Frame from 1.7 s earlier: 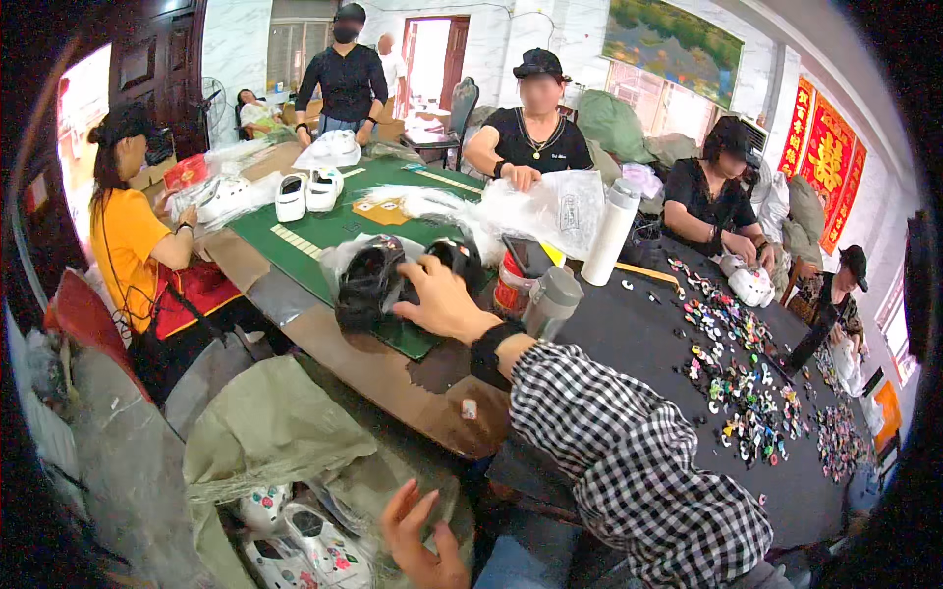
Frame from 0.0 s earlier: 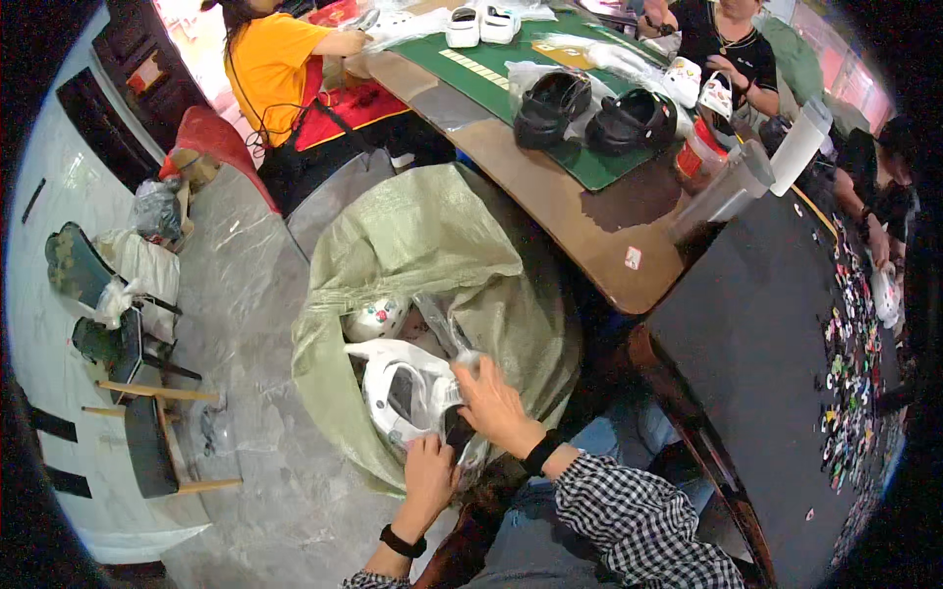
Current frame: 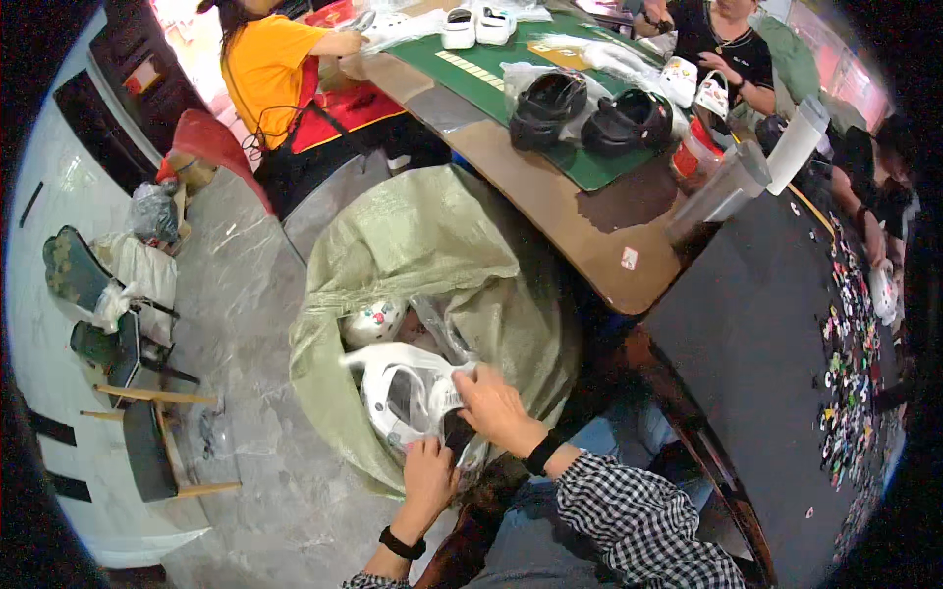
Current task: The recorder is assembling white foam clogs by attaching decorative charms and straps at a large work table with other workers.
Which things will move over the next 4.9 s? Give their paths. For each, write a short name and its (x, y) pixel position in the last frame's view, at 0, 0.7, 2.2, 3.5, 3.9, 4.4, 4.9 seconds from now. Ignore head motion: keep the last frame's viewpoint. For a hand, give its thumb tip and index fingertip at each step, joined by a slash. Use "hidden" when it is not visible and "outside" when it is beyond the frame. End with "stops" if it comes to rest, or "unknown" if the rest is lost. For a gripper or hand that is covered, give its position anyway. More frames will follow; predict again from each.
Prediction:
white clog with pink flower charm: (395, 401) (639, 268) (779, 375) (781, 372) (781, 372) (781, 372) (773, 356)
white clog with pink star and red charms: hidden (698, 372) (824, 373) (821, 358) (821, 358) (821, 358) (817, 345)
clear plastic bag with barcode: (417, 401) (691, 308) (794, 391) (780, 406) (786, 408) (791, 406) (786, 396)
left hand: (457, 467)/(447, 457) (552, 452)/(579, 431) (722, 490)/(711, 483) (694, 468)/(690, 443) (708, 478)/(681, 475) (702, 503)/(687, 496) (701, 508)/(692, 501)
right hand: (468, 398)/(455, 369) (804, 451)/(837, 415) (720, 495)/(718, 487) (777, 486)/(782, 489) (748, 494)/(763, 479) (790, 458)/(837, 429) (768, 452)/(803, 408)

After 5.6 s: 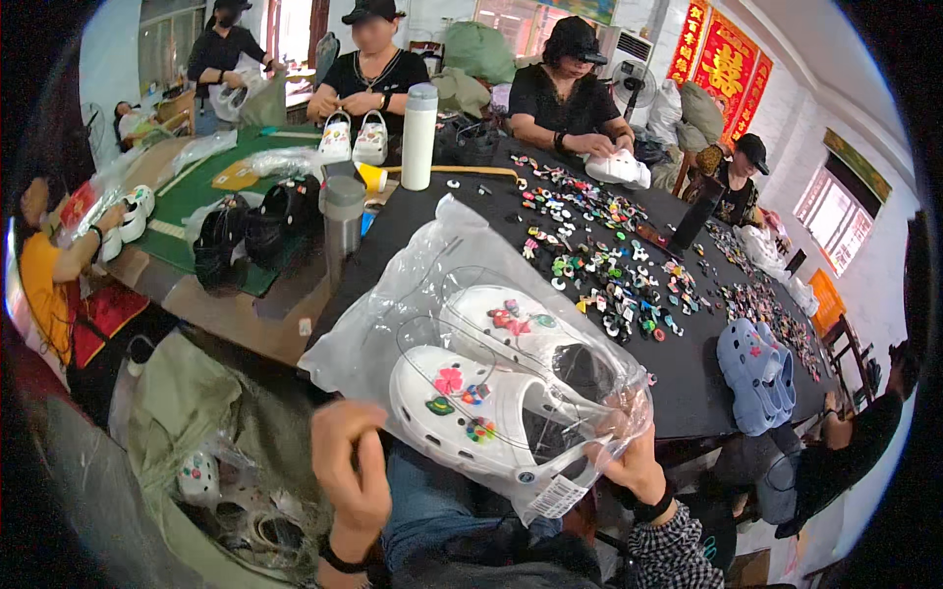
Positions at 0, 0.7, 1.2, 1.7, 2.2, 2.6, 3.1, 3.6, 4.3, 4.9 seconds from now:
white clog with pink flower charm: (483, 420) (498, 443) (536, 487) (633, 324) (497, 351) (485, 357) (483, 357) (492, 362) stops
white clog with pink star and red charms: (530, 342) (546, 361) (571, 398) (562, 339) (553, 291) (545, 299) (549, 304) (554, 311) stops
clear plastic bag with barcode: (471, 361) (491, 391) (447, 414) (337, 397) (188, 351) (121, 260) hidden hidden (235, 177) (234, 201)
pair of light blue clogs: (756, 375) (756, 375) (756, 375) (756, 375) (756, 375) (756, 375) (756, 375) (757, 372) (760, 388) (768, 341)
left hand: (382, 435)/(380, 423) (432, 334)/(426, 316) (281, 338)/(293, 336) (178, 414)/(183, 409) (104, 423)/(98, 402) (126, 279)/(108, 256) (140, 191)/(137, 174) unknown
right hand: (582, 455)/(593, 431) (637, 458)/(640, 412) (679, 472)/(670, 474) (701, 390)/(742, 360) (609, 346)/(605, 362) (594, 362)/(591, 381) (560, 386)/(562, 374) (772, 384)/(778, 373) (675, 307)/(677, 290) (747, 295)/(745, 285)

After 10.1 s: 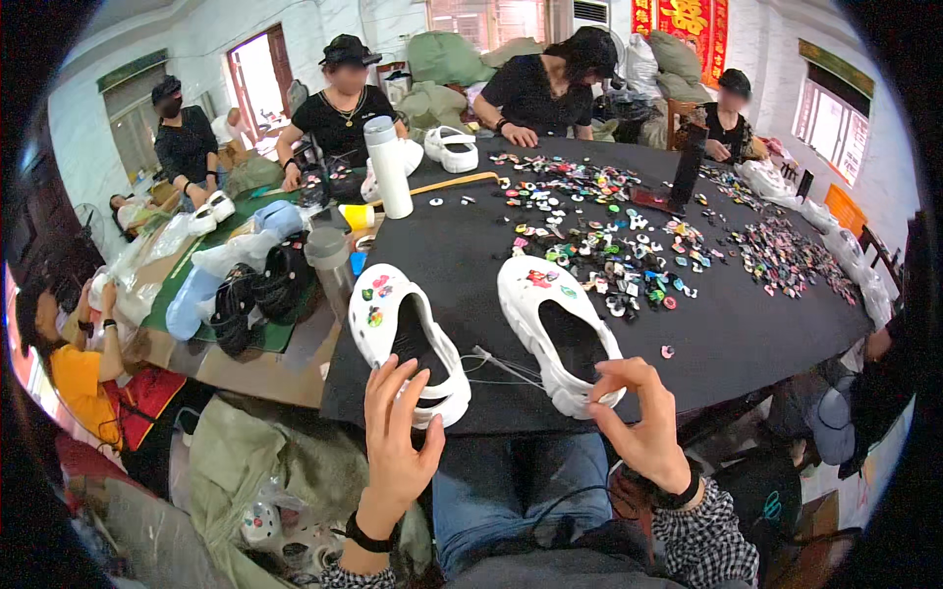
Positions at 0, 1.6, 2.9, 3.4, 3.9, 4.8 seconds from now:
white clog with pink star and red charms: (557, 333) (533, 380) (533, 390) (541, 390) (546, 384) hidden
left hand: (433, 417)/(424, 376) (522, 423)/(486, 362) (530, 503)/(519, 458) (495, 537)/(511, 517) (570, 464)/(550, 409) unknown
right hand: (590, 410)/(593, 391) (564, 447)/(569, 386) (533, 434)/(586, 374) (542, 432)/(593, 370) (540, 432)/(594, 374) (554, 462)/(569, 384)

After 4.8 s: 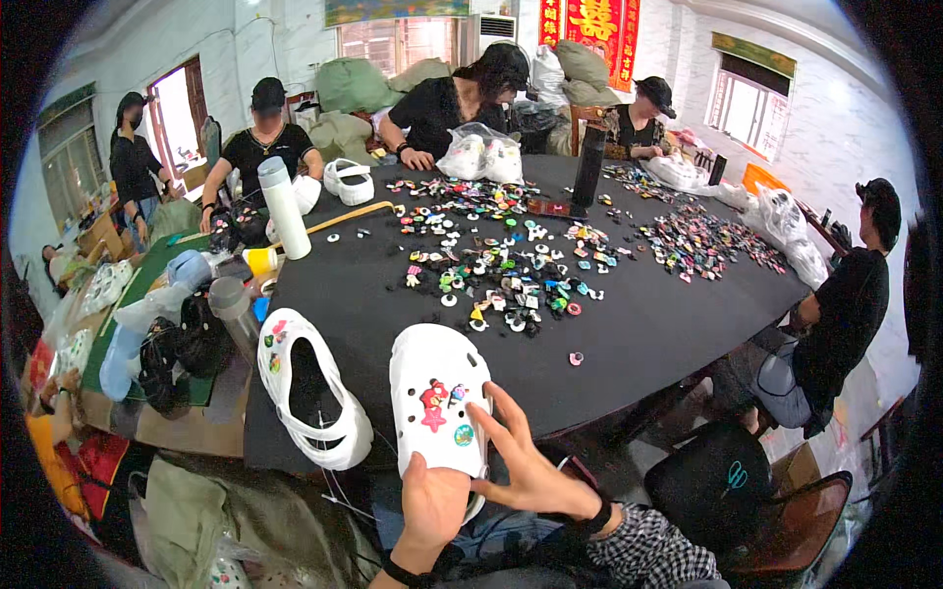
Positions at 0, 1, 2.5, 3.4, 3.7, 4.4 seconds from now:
right hand: (476, 483)/(473, 406) (520, 258)/(508, 259) (515, 358)/(519, 344) (465, 425)/(433, 401) (477, 424)/(439, 412) (483, 393)/(463, 389)

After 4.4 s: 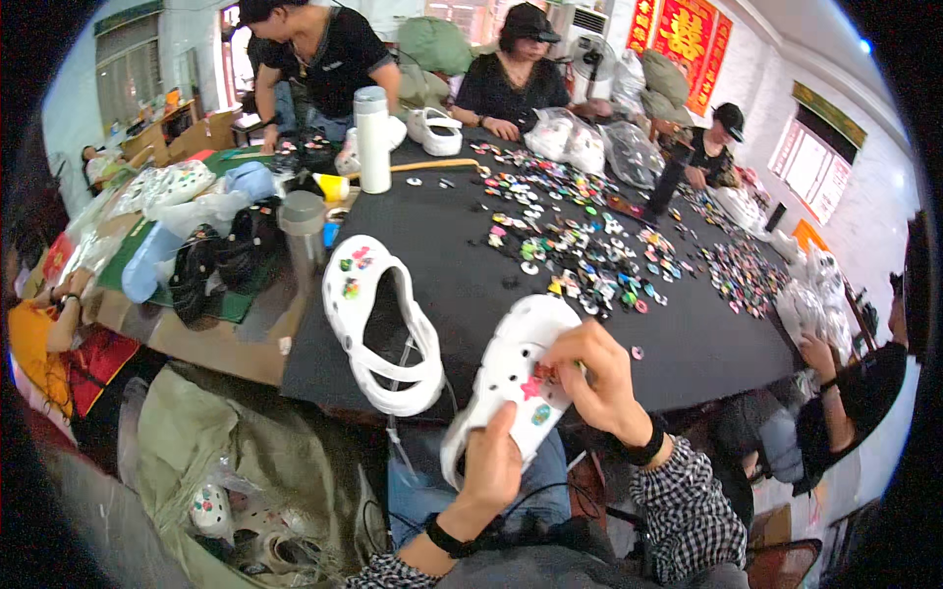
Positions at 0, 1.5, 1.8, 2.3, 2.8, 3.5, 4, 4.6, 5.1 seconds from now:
white clog with pink star and red charms: (511, 386) (524, 402) (516, 396) (509, 402) (511, 414) (507, 428) (514, 422) (523, 406) (527, 402)
small green charm: hidden (560, 419) (558, 391) (562, 389) (555, 403) (543, 411) (547, 399) (534, 362) (548, 353)
left hand: (512, 411)/(520, 388) (541, 449)/(537, 422) (540, 429)/(538, 405) (541, 430)/(537, 408) (539, 441)/(541, 421) (538, 446)/(539, 423) (536, 441)/(538, 415) (529, 411)/(527, 388) (521, 413)/(526, 393)
right hand: (564, 364)/(549, 356) (572, 427)/(580, 412) (572, 389)/(575, 373) (570, 400)/(572, 380) (561, 409)/(535, 358) (547, 413)/(528, 371) (555, 388)/(532, 349) (548, 376)/(540, 317) (555, 363)/(546, 321)

